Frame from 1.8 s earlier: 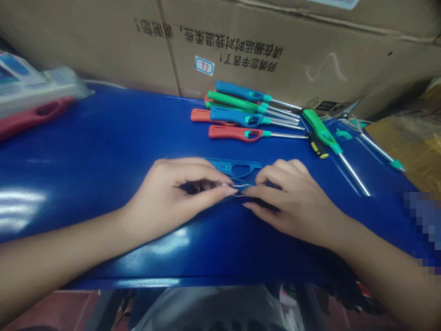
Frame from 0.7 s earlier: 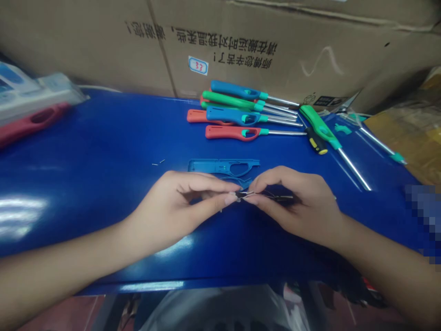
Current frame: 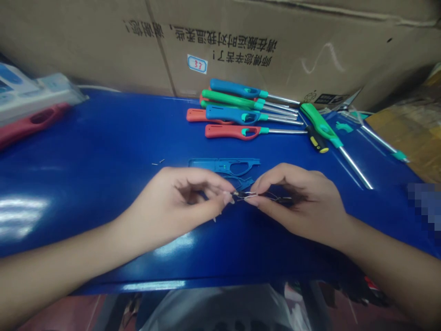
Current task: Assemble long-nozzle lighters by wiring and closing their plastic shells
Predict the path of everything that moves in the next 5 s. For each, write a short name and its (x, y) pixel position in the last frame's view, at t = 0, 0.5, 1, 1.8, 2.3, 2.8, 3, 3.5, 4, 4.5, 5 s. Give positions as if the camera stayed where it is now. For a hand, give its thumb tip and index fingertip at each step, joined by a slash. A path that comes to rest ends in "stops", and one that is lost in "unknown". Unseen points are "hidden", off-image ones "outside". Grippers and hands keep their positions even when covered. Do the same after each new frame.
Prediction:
black igniter with wires and metal nozzle: (241, 196) (245, 200) (245, 203) (243, 200) (243, 196) (240, 183) (240, 183) (236, 181) (240, 183) (238, 184) (243, 190)
left hand: (234, 200)/(237, 193) (238, 206)/(243, 200) (238, 207)/(242, 205) (232, 203)/(246, 197) (232, 201)/(247, 195) (229, 190)/(236, 180) (230, 190)/(239, 179) (229, 187)/(235, 176) (231, 191)/(237, 180) (231, 190)/(235, 180) (235, 195)/(244, 185)
right hand: (250, 197)/(259, 198) (248, 206)/(254, 208) (252, 209)/(259, 214) (249, 206)/(252, 209) (250, 207)/(247, 207) (260, 187)/(269, 185) (263, 182)/(271, 179) (252, 203)/(253, 206) (255, 202)/(257, 185) (251, 201)/(247, 204) (243, 205)/(245, 191)

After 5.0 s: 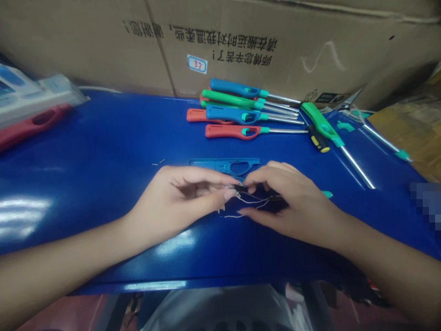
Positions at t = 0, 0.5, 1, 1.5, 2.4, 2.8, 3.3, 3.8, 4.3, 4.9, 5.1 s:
black igniter with wires and metal nozzle: (243, 190) (243, 194) (241, 194) (244, 197) (245, 202) (244, 204) (245, 208) (247, 210) (246, 208) (247, 207) (248, 205)
left hand: (235, 195)/(244, 186) (236, 198)/(245, 188) (236, 195)/(237, 195) (234, 197)/(240, 199) (236, 207)/(244, 199) (238, 209)/(245, 203) (237, 212)/(246, 207) (238, 216)/(251, 214) (235, 210)/(246, 209) stops
right hand: (243, 205)/(245, 192) (242, 205)/(252, 211) (245, 202)/(259, 205) (244, 202)/(257, 207) (250, 201)/(253, 205) (249, 201)/(257, 207) (247, 208)/(258, 216) (247, 211)/(256, 220) (250, 209)/(258, 217) (248, 214)/(254, 213) (247, 210)/(245, 209)

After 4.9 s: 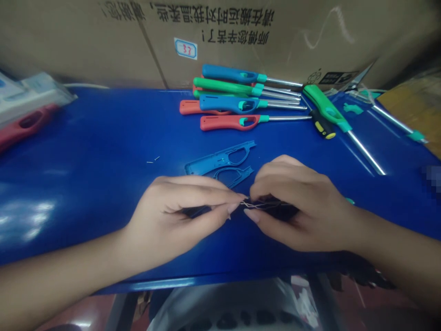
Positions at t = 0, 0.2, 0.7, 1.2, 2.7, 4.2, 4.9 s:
black igniter with wires and metal nozzle: (247, 203) (248, 201) (240, 197) (241, 196) (245, 199) stops
left hand: (233, 207)/(251, 208) (233, 205)/(248, 206) (231, 201)/(244, 184) (234, 202)/(240, 186) (230, 208)/(252, 206) (237, 205)/(251, 198) (238, 198)/(247, 199)
right hand: (248, 210)/(255, 208) (247, 206)/(245, 205) (247, 201)/(240, 206) (250, 198)/(246, 205) (243, 207)/(255, 209) (248, 201)/(252, 216) (246, 203)/(246, 208)

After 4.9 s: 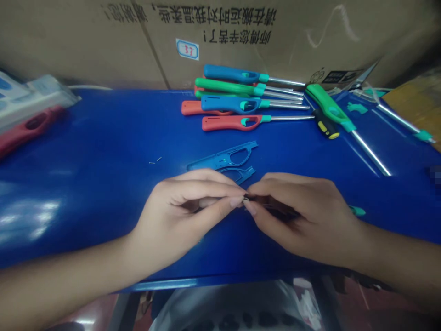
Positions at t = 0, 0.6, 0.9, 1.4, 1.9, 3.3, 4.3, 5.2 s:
black igniter with wires and metal nozzle: (247, 198) (245, 196) (245, 196) (246, 199) (245, 197) (246, 195) (246, 198) (245, 211)
left hand: (240, 199)/(250, 201) (236, 197)/(251, 199) (242, 203)/(248, 200) (239, 198)/(247, 202) (238, 200)/(245, 204) (236, 197)/(253, 182) (239, 199)/(241, 182) (244, 214)/(240, 196)
right hand: (248, 204)/(248, 209) (252, 200)/(253, 208) (254, 196)/(254, 202) (248, 205)/(244, 197) (248, 202)/(248, 205) (251, 200)/(253, 206) (253, 202)/(250, 205) (263, 220)/(263, 233)

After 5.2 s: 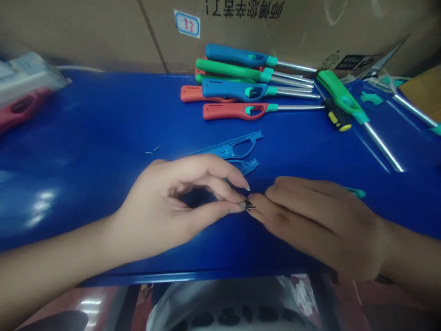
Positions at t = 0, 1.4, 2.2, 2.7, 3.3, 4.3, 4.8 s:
black igniter with wires and metal nozzle: (248, 205) (254, 193) (257, 196) (247, 196) (247, 196) (245, 194) (242, 197)
left hand: (247, 208)/(244, 189) (238, 197)/(249, 202) (253, 203)/(243, 219) (251, 190)/(249, 220) (249, 206)/(240, 224) (246, 195)/(238, 226) (232, 206)/(224, 228)
right hand: (268, 215)/(267, 229) (253, 199)/(246, 198) (255, 201)/(256, 191) (259, 197)/(253, 204) (257, 197)/(253, 205) (249, 205)/(249, 209) (248, 207)/(243, 213)

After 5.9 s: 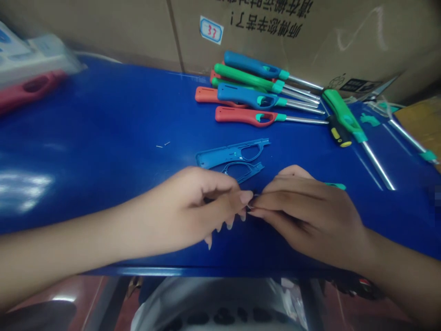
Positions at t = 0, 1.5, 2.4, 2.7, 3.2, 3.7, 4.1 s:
black igniter with wires and metal nozzle: (251, 204) (252, 217) (252, 187) (257, 184) (265, 183) (278, 174) (267, 178)
blue lighter shell half: (237, 173) (237, 173) (237, 173) (237, 173) (223, 186) (240, 194) (239, 193)
left hand: (256, 205)/(239, 223) (261, 237)/(244, 233) (243, 199)/(245, 196) (238, 192)/(241, 192) (229, 209)/(231, 171) (227, 203)/(241, 184) (229, 202)/(241, 182)
right hand: (252, 209)/(253, 214) (260, 217)/(262, 235) (260, 195)/(254, 199) (264, 186)/(264, 184) (266, 182)/(266, 185) (281, 174)/(282, 176) (270, 178)/(269, 182)

